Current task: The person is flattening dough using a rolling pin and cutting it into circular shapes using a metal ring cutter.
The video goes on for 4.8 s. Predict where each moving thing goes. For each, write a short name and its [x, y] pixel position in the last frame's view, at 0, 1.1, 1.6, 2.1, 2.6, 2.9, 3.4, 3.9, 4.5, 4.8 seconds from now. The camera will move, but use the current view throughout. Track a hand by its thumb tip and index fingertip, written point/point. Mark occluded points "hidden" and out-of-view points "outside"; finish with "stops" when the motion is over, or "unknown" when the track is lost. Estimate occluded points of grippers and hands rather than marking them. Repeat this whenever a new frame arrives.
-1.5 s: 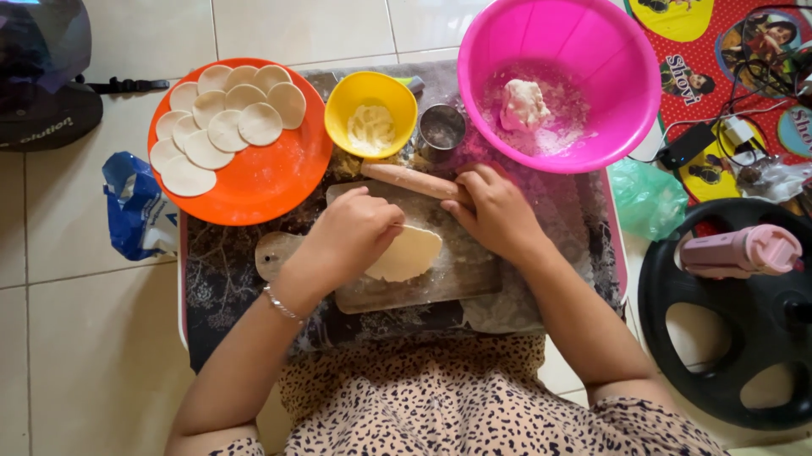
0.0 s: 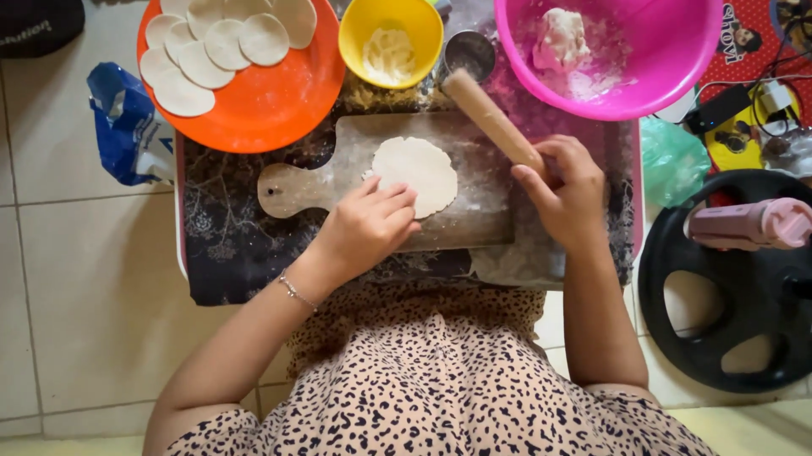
wooden rolling pin: [497, 127] [410, 202] [411, 198] [412, 189] [406, 144] [406, 167] [417, 192] [427, 227] [409, 169] [411, 191]
left hand: [424, 216]/[416, 208] [384, 183]/[346, 127] [376, 175]/[346, 116] [379, 154]/[341, 95] [383, 91]/[331, 37] [374, 86]/[334, 34] [415, 176]/[374, 112] [431, 240]/[402, 182] [404, 148]/[363, 88] [407, 178]/[372, 119]
right hand: [512, 170]/[532, 152] [443, 177]/[454, 133] [443, 167]/[457, 123] [440, 147]/[472, 93] [433, 106]/[429, 58] [417, 109]/[429, 49] [420, 181]/[437, 117] [437, 244]/[456, 177] [415, 159]/[434, 97] [423, 183]/[434, 123]

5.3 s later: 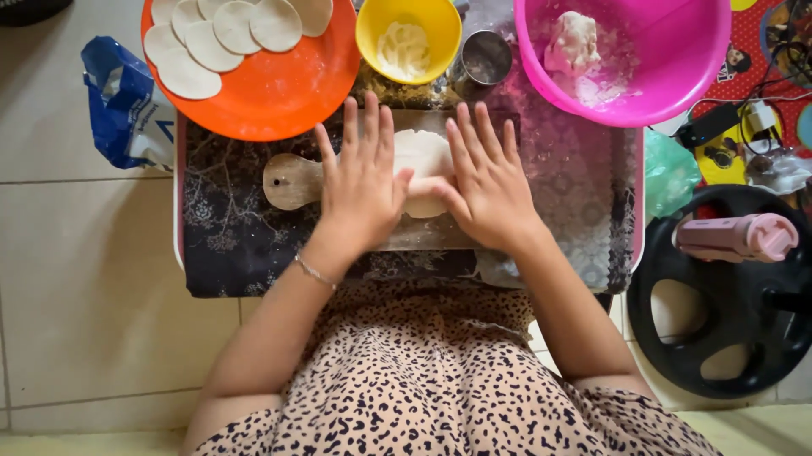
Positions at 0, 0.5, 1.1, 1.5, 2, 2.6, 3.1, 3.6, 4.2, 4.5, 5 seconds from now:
wooden rolling pin: [421, 187] [429, 214] [429, 212] [428, 206] [414, 157] [403, 137] [410, 144] [414, 137] [407, 119] [408, 121] [418, 191]
left hand: [409, 162]/[386, 105] [426, 228]/[406, 168] [427, 226]/[404, 164] [423, 204]/[394, 140] [399, 94]/[347, 31] [384, 42]/outside [410, 72]/[360, 8] [398, 67]/[350, 10] [389, 21]/outside [392, 24]/outside [421, 195]/[377, 129]
right hand: [432, 187]/[450, 121] [448, 238]/[456, 176] [464, 252]/[454, 174] [444, 223]/[453, 154] [428, 115]/[448, 50] [422, 76]/[438, 15] [427, 97]/[447, 36] [425, 84]/[440, 22] [417, 50]/outside [418, 54]/outside [429, 208]/[449, 144]

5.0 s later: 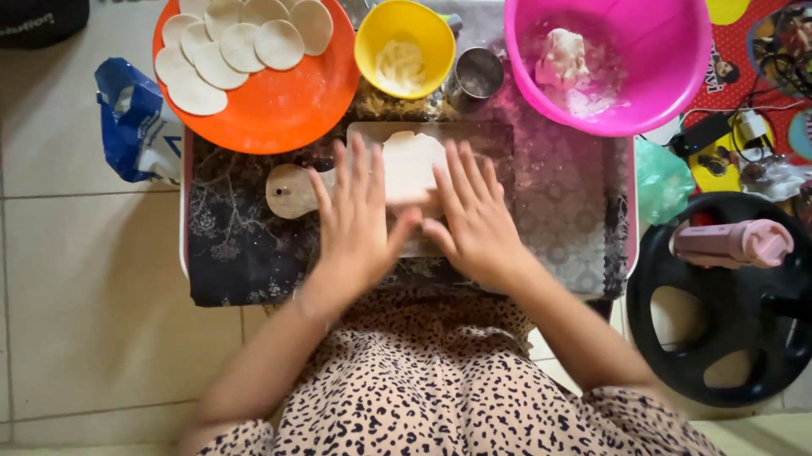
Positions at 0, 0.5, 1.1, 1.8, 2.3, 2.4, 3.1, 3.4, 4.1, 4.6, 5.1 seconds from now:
wooden rolling pin: [412, 205] [414, 220] [531, 173] [539, 167] [542, 168] [541, 168] [538, 165] [484, 167] [428, 202] [437, 230] [432, 244]
flattened dough sheet: [414, 171] [414, 171] [431, 184] [430, 185] [430, 184] [429, 185] [444, 169] [420, 187] stops
left hand: [415, 209]/[372, 147] [403, 165]/[395, 131] [409, 150]/[405, 137] [411, 149]/[404, 144] [412, 168]/[406, 157] [412, 165]/[408, 162] [441, 191]/[446, 192] [421, 243]/[410, 226] [415, 171]/[381, 116] [423, 222]/[393, 167] [401, 254]/[398, 237]
right hand: [424, 221]/[442, 160] [450, 229]/[455, 202] [539, 207]/[564, 192] [545, 203]/[569, 190] [546, 202]/[571, 191] [546, 202]/[570, 191] [545, 198]/[569, 188] [501, 198]/[525, 177] [447, 192]/[458, 149] [461, 239]/[467, 195] [471, 251]/[466, 229]

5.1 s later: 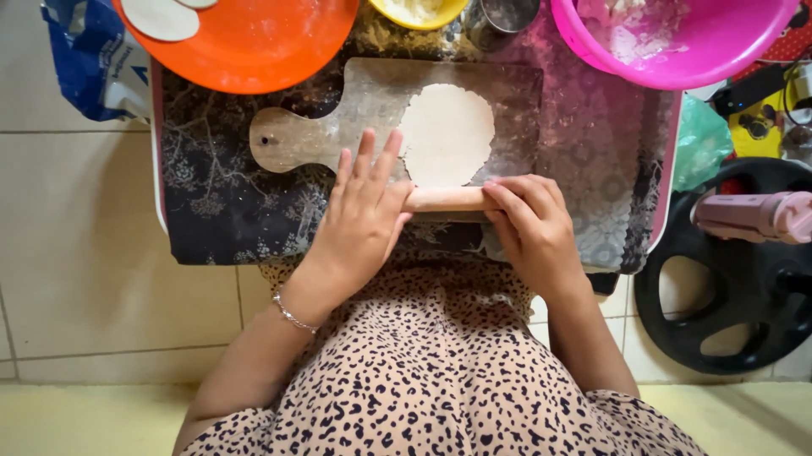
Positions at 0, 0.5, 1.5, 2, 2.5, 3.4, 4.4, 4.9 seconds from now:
wooden rolling pin: [447, 199] [438, 119] [428, 114] [428, 144] [440, 184] [445, 107] [439, 89] [443, 111]
left hand: [411, 209]/[409, 189] [404, 118]/[391, 108] [394, 71]/outside [404, 108]/[376, 34] [404, 193]/[391, 129] [406, 40]/outside [413, 5]/outside [430, 66]/outside
right hand: [490, 209]/[487, 184] [486, 134]/[480, 101] [454, 85]/[468, 41] [446, 132]/[463, 76] [445, 211]/[455, 158] [460, 156]/[482, 93] [465, 126]/[482, 65] [459, 129]/[469, 88]

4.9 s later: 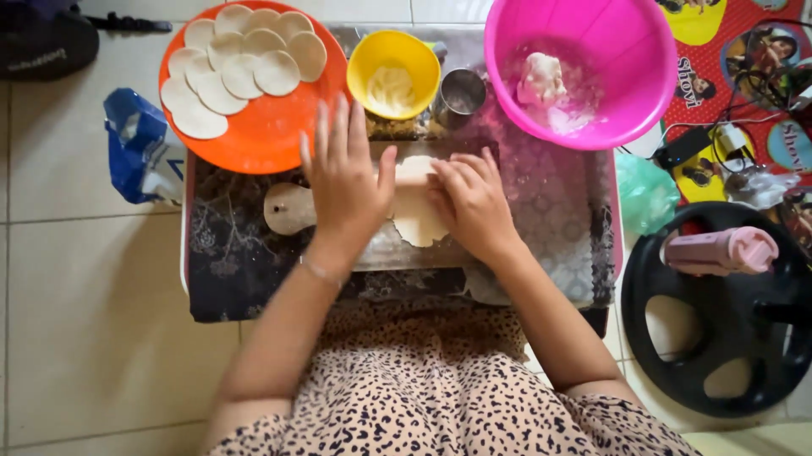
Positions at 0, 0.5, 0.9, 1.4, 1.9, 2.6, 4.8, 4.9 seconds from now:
wooden rolling pin: [412, 181] [478, 142] [483, 138] [485, 137] [485, 139] [427, 156] [394, 164] [384, 168]
flattened dough sheet: [419, 204] [424, 199] [424, 196] [426, 199] [410, 128] [409, 198] stops
left hand: [398, 148]/[362, 101] [416, 215]/[382, 184] [406, 198]/[385, 178] [399, 190]/[380, 183] [396, 139]/[383, 133] [400, 231]/[387, 224] unknown
right hand: [429, 194]/[432, 162] [498, 181]/[510, 156] [501, 177]/[514, 153] [499, 175]/[514, 153] [500, 174]/[515, 154] [463, 186]/[469, 165] [427, 110]/[412, 69] [414, 148]/[406, 116]

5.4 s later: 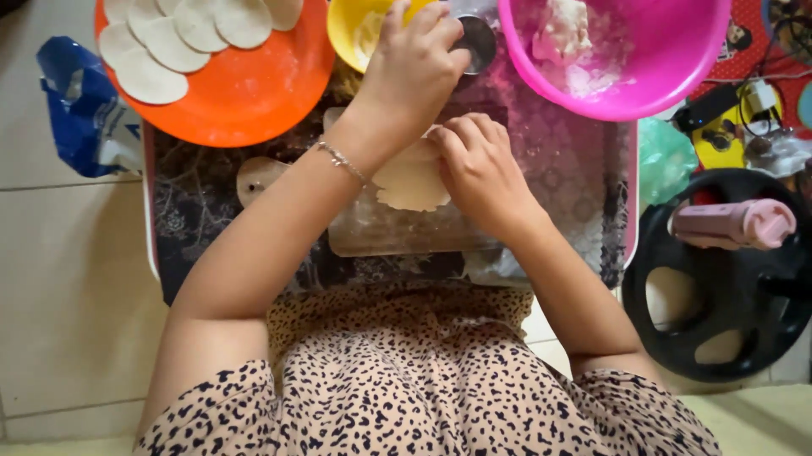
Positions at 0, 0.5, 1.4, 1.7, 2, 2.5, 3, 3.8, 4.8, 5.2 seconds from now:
wooden rolling pin: [419, 149] [578, 181] [558, 170] [559, 170] [557, 170] [556, 171] [556, 172] [557, 172] [548, 162] [548, 162]
metal ring cutter: [471, 47] [411, 128] [388, 168] [389, 170] [387, 170] [384, 176] [383, 180] [382, 172] [379, 162] [379, 162]
left hand: [458, 65]/[455, 62] [393, 140]/[392, 136] [366, 194]/[369, 180] [372, 198]/[370, 171] [416, 222]/[360, 133] [405, 205]/[360, 131] [399, 213]/[373, 144] [403, 219]/[369, 142] [351, 196]/[353, 155] [334, 179]/[330, 138]
right hand: [441, 160]/[436, 134] [600, 223]/[609, 200] [577, 207]/[588, 184] [580, 206]/[591, 184] [576, 205]/[590, 184] [576, 205]/[589, 185] [578, 205]/[590, 185] [576, 206]/[589, 187] [407, 183]/[402, 135] [364, 185]/[369, 107]

